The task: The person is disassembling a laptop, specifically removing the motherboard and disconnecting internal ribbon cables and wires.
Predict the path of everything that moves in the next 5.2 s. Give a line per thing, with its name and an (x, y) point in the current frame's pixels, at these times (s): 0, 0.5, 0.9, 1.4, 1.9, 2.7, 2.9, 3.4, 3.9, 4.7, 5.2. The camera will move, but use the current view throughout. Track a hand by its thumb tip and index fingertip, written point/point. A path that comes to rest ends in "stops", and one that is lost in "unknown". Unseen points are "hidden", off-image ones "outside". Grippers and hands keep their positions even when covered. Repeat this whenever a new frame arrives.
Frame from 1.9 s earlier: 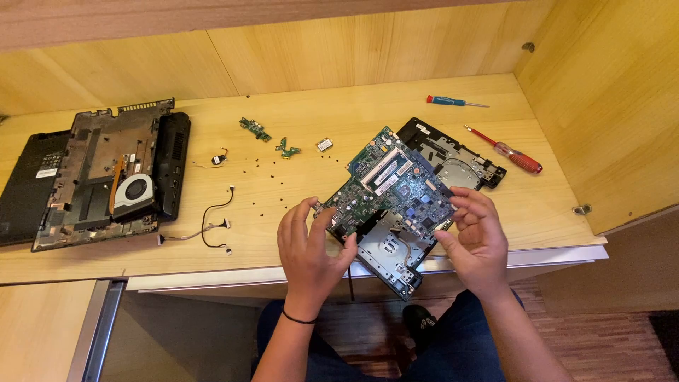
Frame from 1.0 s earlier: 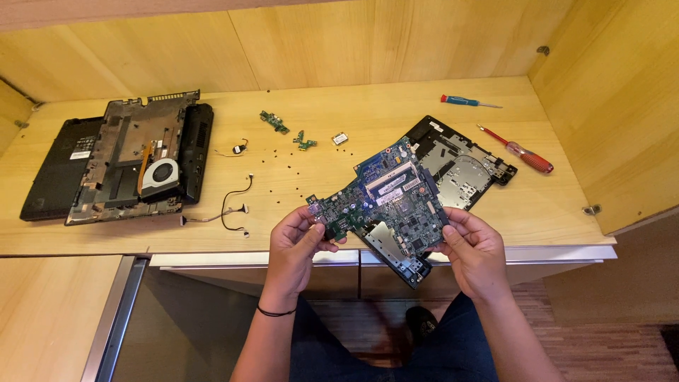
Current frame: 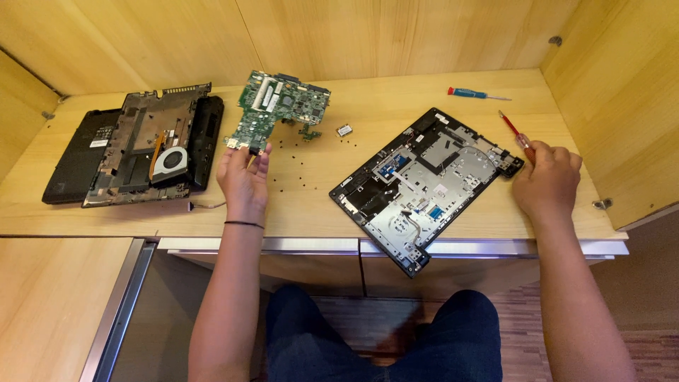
green laptop motherboard: (276, 106) (323, 103) (354, 97) (356, 100) (388, 187) (396, 190) (396, 189) (398, 187) (401, 182) (402, 175) (400, 175)
left hand: (250, 147)/(244, 148) (300, 124)/(291, 128) (323, 111)/(317, 113) (324, 113)/(309, 109) (328, 211)/(325, 198) (350, 216)/(342, 192) (358, 225)/(345, 191) (369, 231)/(345, 188) (379, 205)/(354, 174) (389, 183)/(361, 147) (388, 183)/(359, 147)
right hand: (531, 168)/(531, 143) (528, 168)/(530, 143) (529, 169)/(528, 143) (529, 168)/(527, 145) (528, 169)/(528, 150) (526, 169)/(527, 151) (526, 170)/(526, 150) (525, 171)/(527, 152) (525, 171)/(529, 153) (437, 224)/(418, 202) (431, 222)/(419, 210)

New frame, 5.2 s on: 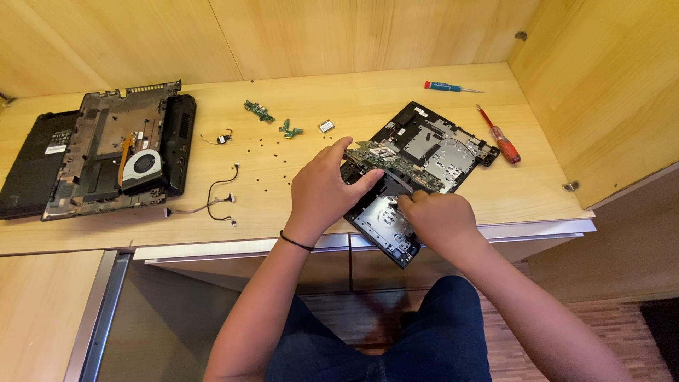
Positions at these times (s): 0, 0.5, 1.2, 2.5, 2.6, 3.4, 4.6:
green laptop motherboard: (390, 167) (385, 166) (380, 166) (376, 177) (378, 177) (384, 170) (382, 171)
left hand: (380, 175)/(348, 141) (376, 182)/(347, 148) (364, 180)/(340, 150) (360, 222)/(334, 188) (360, 222)/(336, 190) (369, 192)/(349, 165) (356, 204)/(339, 168)
right hand: (419, 213)/(407, 202) (383, 213)/(377, 208) (390, 216)/(384, 210) (410, 204)/(408, 204) (411, 206)/(409, 205) (433, 196)/(429, 193) (445, 204)/(431, 205)

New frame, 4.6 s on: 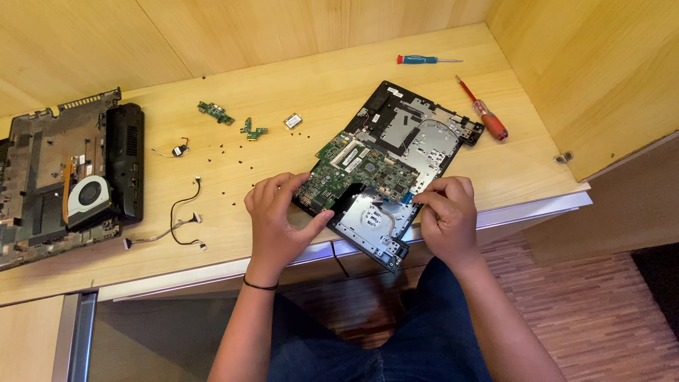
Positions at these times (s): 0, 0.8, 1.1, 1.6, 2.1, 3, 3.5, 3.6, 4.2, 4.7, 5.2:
green laptop motherboard: (355, 174) (361, 175) (363, 172) (372, 170) (209, 63) (287, 86) (286, 90) (281, 94) stops
white ribbon cable with blue tip: hidden hidden hidden hidden (374, 177) (374, 177) (374, 177) (374, 177) (364, 169) (361, 165) (358, 167)
left hand: (332, 213)/(308, 175) (332, 224)/(316, 184) (332, 223)/(315, 183) (337, 238)/(339, 205) (203, 133)/(138, 101) (284, 119)/(249, 91) (270, 131)/(260, 104) (285, 126)/(283, 112) (353, 160)/(338, 156) (352, 161)/(338, 155) (333, 150)/(331, 147)
right hand: (430, 198)/(415, 202) (430, 205)/(409, 202) (431, 204)/(412, 200) (435, 204)/(419, 203) (434, 206)/(420, 206) (432, 209)/(417, 209) (427, 203)/(416, 203) (427, 200)/(416, 199) (370, 172)/(370, 167) (367, 170)/(368, 168) (362, 171)/(361, 165)

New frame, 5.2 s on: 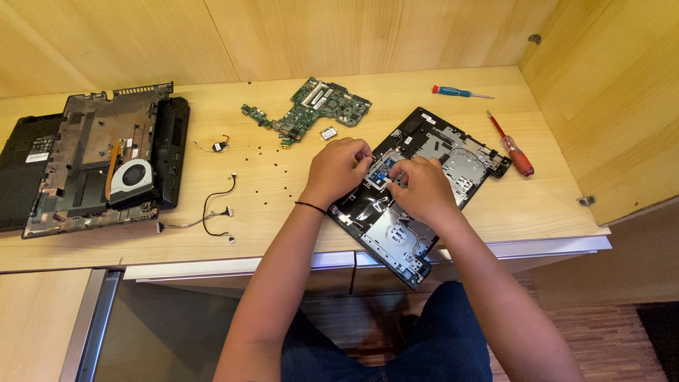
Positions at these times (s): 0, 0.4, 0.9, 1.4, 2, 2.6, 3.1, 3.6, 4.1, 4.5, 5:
black laptop top case with silver plate: (417, 193) (417, 193) (417, 193) (417, 193) (417, 193) (417, 193) (415, 193) (410, 194) stops
white ribbon cable with blue tip: (388, 183) (392, 187) (397, 192) (399, 188) (392, 188) (394, 179) (502, 161) (503, 160) (497, 160) (496, 159) (507, 154)
left hand: (368, 163)/(367, 160) (363, 160)/(363, 157) (354, 156)/(355, 154) (360, 163)/(361, 157) (376, 180)/(383, 170) (369, 172)/(376, 164) (371, 173)/(372, 154) (365, 169)/(372, 154) (368, 165)/(375, 149) (395, 158)/(393, 152) (389, 144)/(390, 142)
right hand: (393, 187)/(393, 180) (382, 186)/(387, 188) (403, 189)/(407, 186) (401, 197)/(406, 190) (401, 196)/(404, 197) (408, 185)/(406, 184) (503, 170)/(500, 166) (505, 170)/(508, 170) (503, 172)/(500, 173) (503, 172)/(499, 172) (510, 175)/(517, 160)

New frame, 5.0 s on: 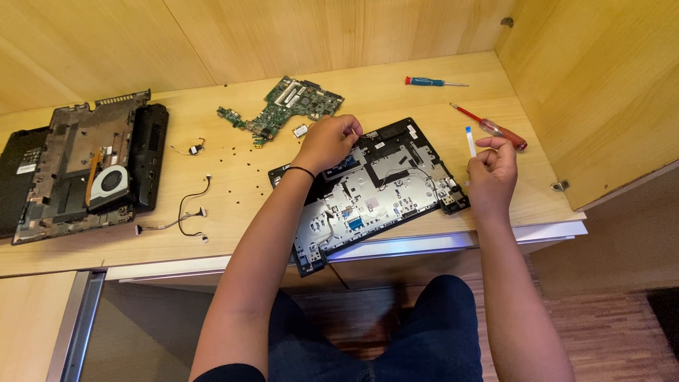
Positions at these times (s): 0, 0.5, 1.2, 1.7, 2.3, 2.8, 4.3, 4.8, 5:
red-handled screwdriver: (495, 129) (495, 129) (495, 129) (495, 129) (492, 118) (523, 108) (526, 164) (509, 116) (504, 119)
white ribbon cable with blue tip: (471, 142) (459, 137) (448, 139) (454, 134) stops
left hand: (355, 138)/(357, 136) (347, 144)/(351, 143) (328, 141)/(337, 136) (340, 243)/(336, 216) (302, 247)/(312, 239) (302, 270)/(304, 247) (311, 273)/(286, 212) (310, 267)/(293, 212) (302, 262)/(295, 223)
right hand: (473, 163)/(478, 147) (470, 153)/(466, 139) (481, 142)/(473, 132) (487, 150)/(473, 139) (508, 148)/(493, 129) (508, 141)/(521, 105) (527, 181)/(533, 163) (514, 128)/(515, 117) (511, 132)/(514, 122)

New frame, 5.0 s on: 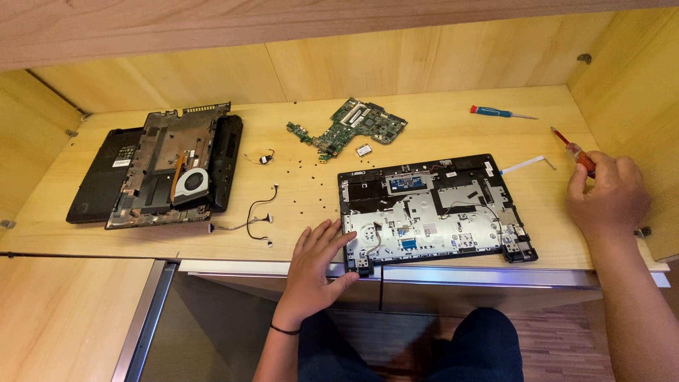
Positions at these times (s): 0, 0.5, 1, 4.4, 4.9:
black and grey wires with white connectors: (248, 220) (248, 220) (248, 220) (245, 218) (224, 228)
left hand: (358, 273)/(355, 235) (355, 274)/(355, 242) (328, 216)/(328, 204) (235, 218)/(236, 221) (218, 237)/(220, 234)

